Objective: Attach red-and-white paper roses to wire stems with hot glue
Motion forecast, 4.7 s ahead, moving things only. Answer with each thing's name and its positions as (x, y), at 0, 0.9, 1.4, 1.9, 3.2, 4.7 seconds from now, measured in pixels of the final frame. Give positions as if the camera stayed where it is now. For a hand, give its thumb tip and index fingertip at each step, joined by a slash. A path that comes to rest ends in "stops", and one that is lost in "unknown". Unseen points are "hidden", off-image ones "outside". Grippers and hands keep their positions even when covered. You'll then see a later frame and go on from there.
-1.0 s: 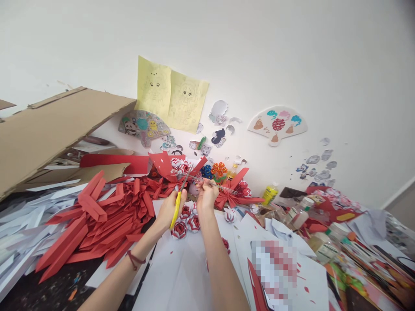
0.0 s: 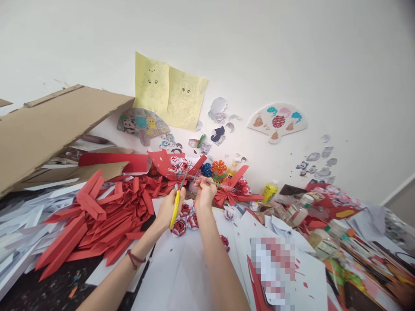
yellow-and-red handled scissors: (178, 198) (175, 199) (175, 199) (174, 199) (173, 197) (158, 218)
bundle of thin wire stems: (207, 181) (205, 182) (203, 183) (203, 185) (204, 184) (211, 173)
left hand: (183, 188)/(182, 199) (181, 188)/(181, 204) (180, 189)/(178, 206) (180, 189)/(177, 208) (180, 189)/(176, 206) (162, 213)/(154, 215)

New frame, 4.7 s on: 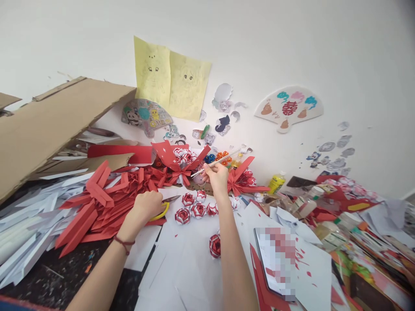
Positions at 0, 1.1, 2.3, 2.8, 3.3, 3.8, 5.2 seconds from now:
yellow-and-red handled scissors: (162, 207) (154, 212) stops
bundle of thin wire stems: (214, 163) (218, 161) (230, 161) (232, 161) (237, 161) (242, 154) (207, 215)
left hand: (166, 203)/(159, 204) (148, 261)/(154, 265) (175, 267)/(179, 263) (176, 280)/(177, 286) (187, 210)/(192, 196) (209, 171)/(208, 172) (212, 212)/(203, 217)
right hand: (205, 163)/(205, 169) (207, 163)/(207, 167) (218, 157)/(218, 164) (222, 158)/(221, 163) (227, 156)/(225, 164) (221, 165)/(224, 173) (198, 220)/(200, 222)

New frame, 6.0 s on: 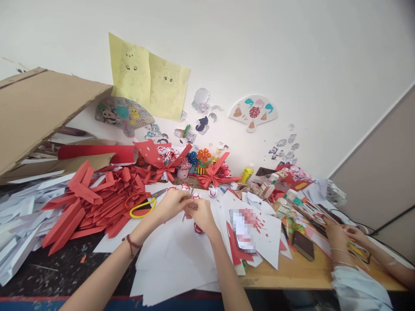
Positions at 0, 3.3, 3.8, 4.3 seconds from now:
bundle of thin wire stems: (188, 204) (177, 245) (178, 245) (180, 247)
right hand: (183, 206)/(184, 210) (174, 241)/(177, 257) stops

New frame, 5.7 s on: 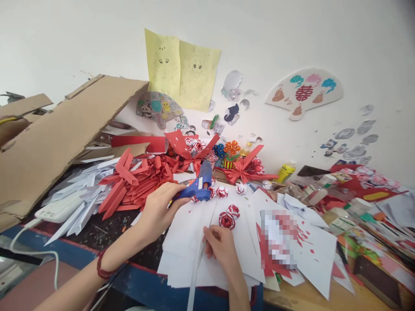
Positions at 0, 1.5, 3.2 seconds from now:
blue hot glue gun: (200, 186) (192, 191) (176, 216)
left hand: (187, 198)/(186, 190) (176, 203)/(175, 195) unknown

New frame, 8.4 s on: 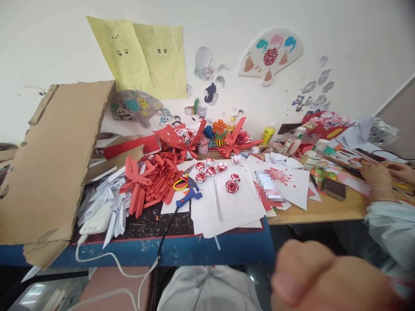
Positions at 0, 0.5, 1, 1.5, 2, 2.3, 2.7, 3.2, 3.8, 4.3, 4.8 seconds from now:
blue hot glue gun: (191, 194) (191, 194) (191, 194) (191, 194) (188, 191) (178, 186) (171, 192) (173, 196) stops
red-and-white paper rose: (201, 177) (201, 177) (201, 177) (202, 175) (202, 177) (203, 174) (201, 166) stops

